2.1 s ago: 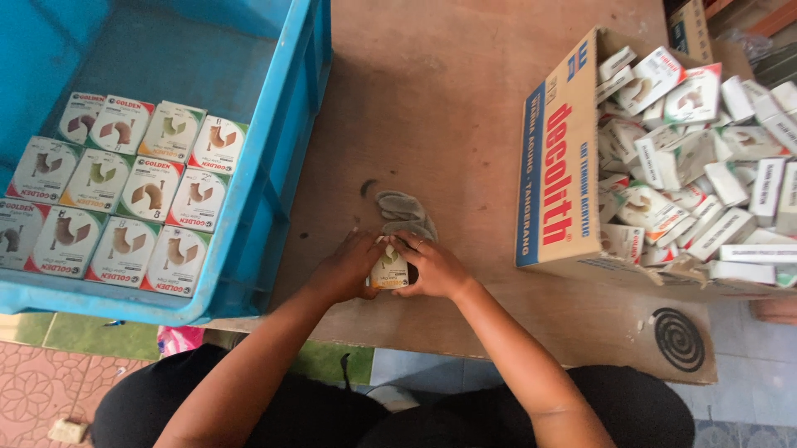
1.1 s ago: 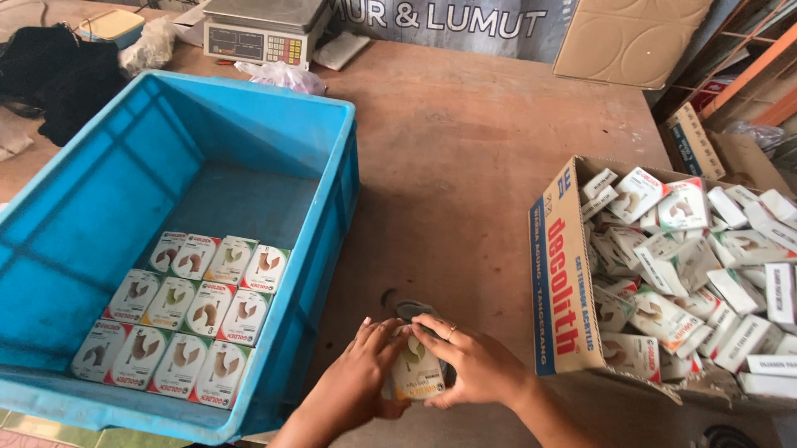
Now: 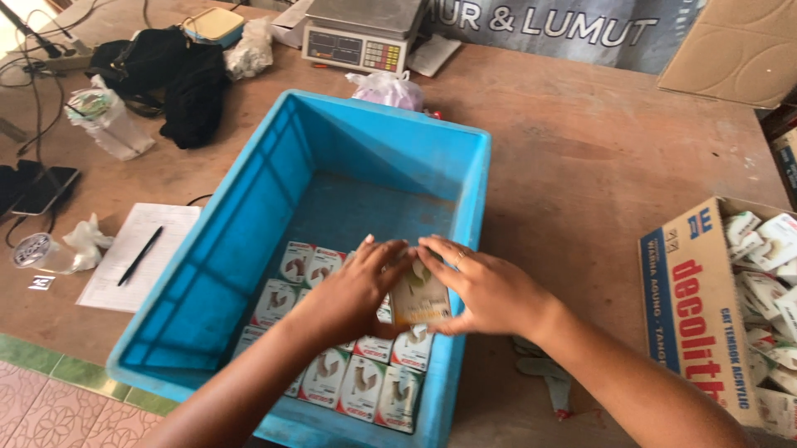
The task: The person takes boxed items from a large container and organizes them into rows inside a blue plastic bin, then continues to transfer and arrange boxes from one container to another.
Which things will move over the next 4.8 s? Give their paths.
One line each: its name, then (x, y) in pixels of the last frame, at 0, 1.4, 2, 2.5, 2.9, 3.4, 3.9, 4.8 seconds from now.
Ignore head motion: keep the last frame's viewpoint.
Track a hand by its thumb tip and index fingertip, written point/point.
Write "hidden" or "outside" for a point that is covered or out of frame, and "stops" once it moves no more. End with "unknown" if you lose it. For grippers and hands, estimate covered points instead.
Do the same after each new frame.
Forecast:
white and yellow Golden cable clip box: (420, 294) (297, 256) (298, 260) stops
left hand: (404, 332)/(412, 261) (283, 266)/(292, 232) (288, 274)/(297, 247) (297, 264)/(301, 223) (341, 260)/(346, 206) (467, 318)/(489, 240) (595, 442)/(619, 364) (790, 288)/outside
right hand: (433, 332)/(421, 254) (295, 270)/(297, 230) (301, 264)/(304, 247) (298, 256)/(299, 227) (344, 261)/(348, 214) (488, 326)/(496, 243) outside/(629, 374) outside

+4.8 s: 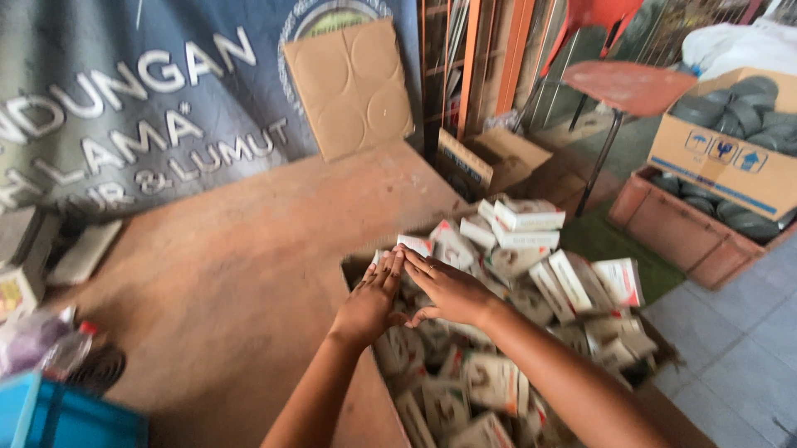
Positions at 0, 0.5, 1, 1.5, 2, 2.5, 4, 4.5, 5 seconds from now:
white, red and green Golden cable clip box: (412, 254) (413, 270) (413, 271) (383, 314) outside outside outside stops
left hand: (409, 327)/(401, 255) (407, 280)/(410, 237) (407, 264)/(410, 237) (378, 349)/(369, 271) outside outside outside outside outside
right hand: (412, 327)/(397, 258) (436, 282)/(417, 242) (429, 267)/(417, 241) (403, 337)/(379, 272) outside outside outside outside outside

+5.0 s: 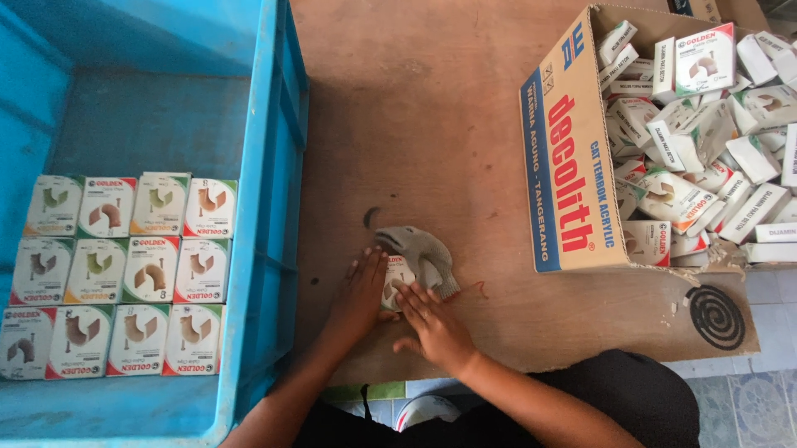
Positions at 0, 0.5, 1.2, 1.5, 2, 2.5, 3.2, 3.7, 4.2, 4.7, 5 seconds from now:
left hand: (394, 316)/(385, 255) (393, 315)/(386, 256) (381, 321)/(379, 251) (373, 318)/(371, 248) (375, 316)/(373, 248) (379, 319)/(377, 250) (382, 325)/(382, 254) (386, 322)/(382, 252) (378, 318)/(372, 246) (384, 323)/(380, 250) (386, 323)/(382, 250)
right hand: (392, 350)/(396, 296) (388, 344)/(394, 295) (381, 304)/(391, 263) (372, 314)/(382, 271) (368, 327)/(375, 271) (380, 352)/(377, 302) (376, 337)/(381, 293) (377, 353)/(380, 308) (372, 316)/(377, 267) (381, 304)/(393, 262) (385, 321)/(392, 283)

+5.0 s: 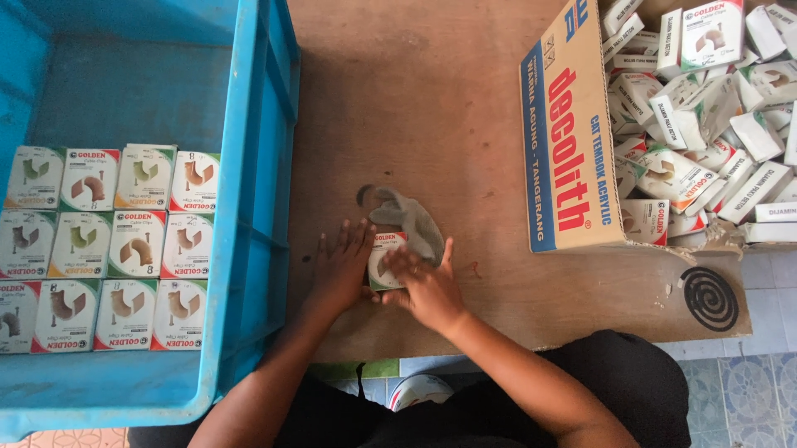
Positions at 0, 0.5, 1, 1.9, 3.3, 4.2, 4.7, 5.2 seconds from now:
right hand: (378, 297)/(385, 260) (371, 292)/(380, 255) (371, 275)/(384, 238) (387, 282)/(392, 243) (363, 289)/(372, 249) stops

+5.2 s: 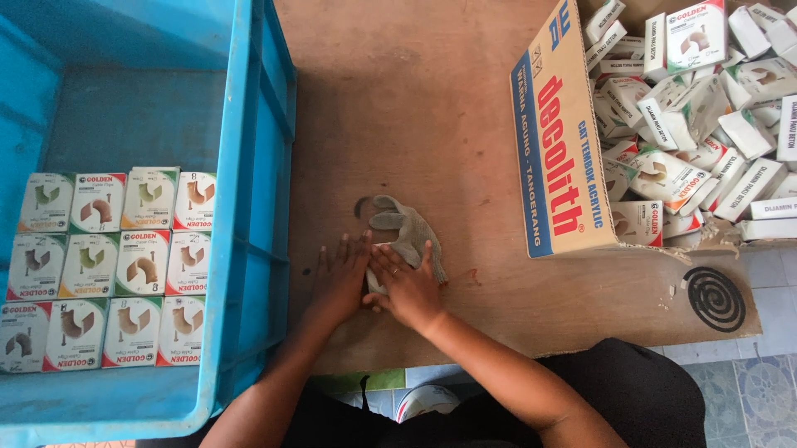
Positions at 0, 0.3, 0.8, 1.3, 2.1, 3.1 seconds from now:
right hand: (362, 300)/(368, 259) (375, 285)/(387, 248) (380, 275)/(389, 241) (379, 317)/(385, 272) (358, 327)/(367, 279) (363, 335)/(369, 285)

